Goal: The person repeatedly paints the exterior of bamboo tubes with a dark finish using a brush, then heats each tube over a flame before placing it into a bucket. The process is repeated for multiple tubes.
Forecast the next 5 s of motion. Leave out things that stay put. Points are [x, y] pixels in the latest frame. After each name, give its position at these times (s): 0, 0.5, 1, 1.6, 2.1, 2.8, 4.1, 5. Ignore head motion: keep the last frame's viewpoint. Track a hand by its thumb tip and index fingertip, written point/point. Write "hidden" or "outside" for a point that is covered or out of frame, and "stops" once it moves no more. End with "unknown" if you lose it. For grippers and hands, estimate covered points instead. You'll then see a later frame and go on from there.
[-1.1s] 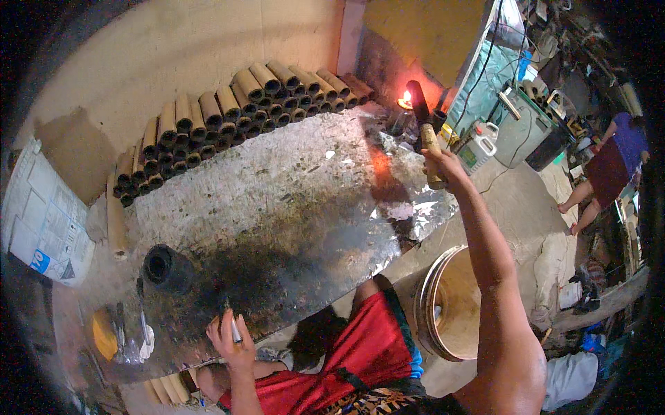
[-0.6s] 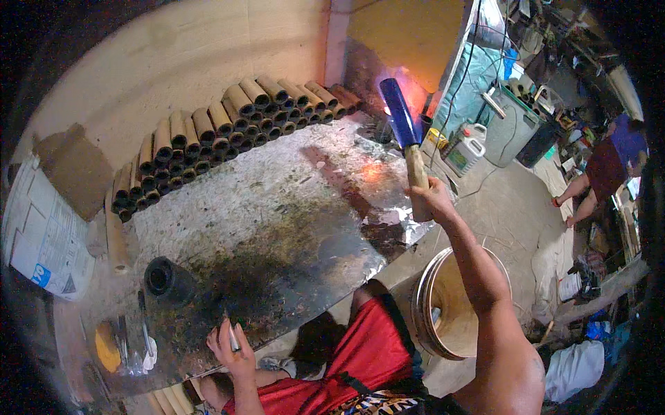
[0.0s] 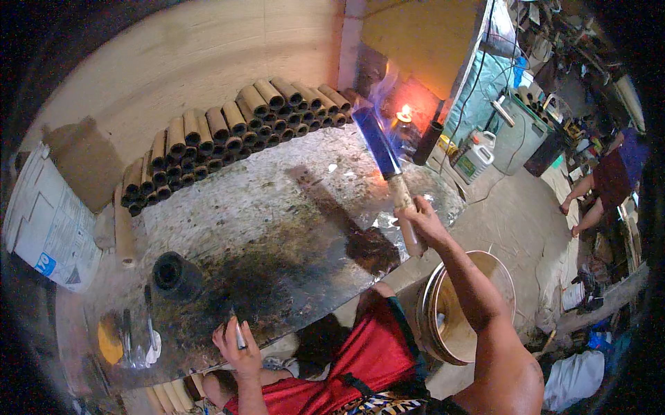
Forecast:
dark-painted bamboo tube: [376, 142] [362, 167] [379, 174] [394, 188] [452, 242] [441, 308] hidden hidden
tapered wooden stick: [404, 210] [399, 233] [410, 246] [423, 265] [475, 306] [450, 326] [416, 258] [300, 254]
small paintbrush with pale handle: [238, 331] [239, 330] [238, 331] [236, 331] [229, 331] [253, 301] [241, 294] [206, 302]
left hand: [244, 328]/[235, 320] [243, 326]/[235, 319] [242, 327]/[234, 319] [240, 327]/[231, 320] [229, 327]/[221, 318] [253, 298]/[242, 290] [250, 315]/[248, 291] [179, 319]/[173, 311]
right hand: [400, 211]/[404, 207] [383, 232]/[390, 224] [394, 234]/[398, 232] [411, 246]/[407, 246] [459, 287]/[463, 282] [445, 327]/[449, 329] [428, 283]/[424, 253] [332, 246]/[336, 226]

